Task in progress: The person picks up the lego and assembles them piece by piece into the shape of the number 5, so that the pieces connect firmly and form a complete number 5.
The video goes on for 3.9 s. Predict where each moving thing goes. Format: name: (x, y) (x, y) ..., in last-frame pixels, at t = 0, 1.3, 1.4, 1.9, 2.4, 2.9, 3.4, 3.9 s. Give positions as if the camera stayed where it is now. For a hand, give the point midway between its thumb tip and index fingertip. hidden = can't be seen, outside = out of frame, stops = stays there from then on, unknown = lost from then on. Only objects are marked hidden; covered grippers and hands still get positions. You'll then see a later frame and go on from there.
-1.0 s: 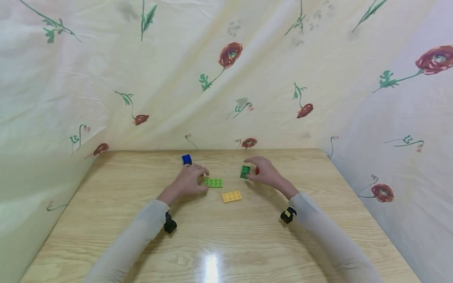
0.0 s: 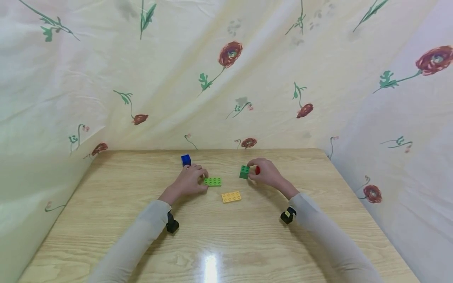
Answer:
dark green square lego brick: (244, 171) (234, 164) (232, 162) (223, 164) (219, 168) (218, 169) stops
right hand: (255, 170) (244, 162) (242, 161) (234, 163) (229, 166) (228, 167) stops

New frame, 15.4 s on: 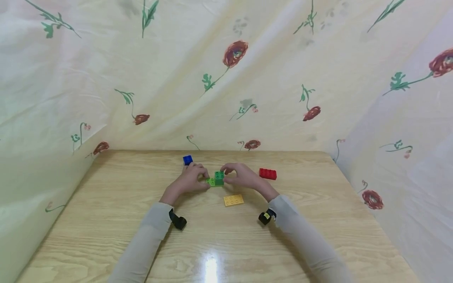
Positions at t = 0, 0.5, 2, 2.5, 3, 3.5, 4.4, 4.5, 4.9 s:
yellow flat lego plate: (234, 200) (234, 200) (234, 197) (231, 195) (228, 190) (222, 180) (217, 168) stops
right hand: (229, 176) (233, 179) (245, 198) (243, 195) (242, 190) (237, 181) (230, 171) stops

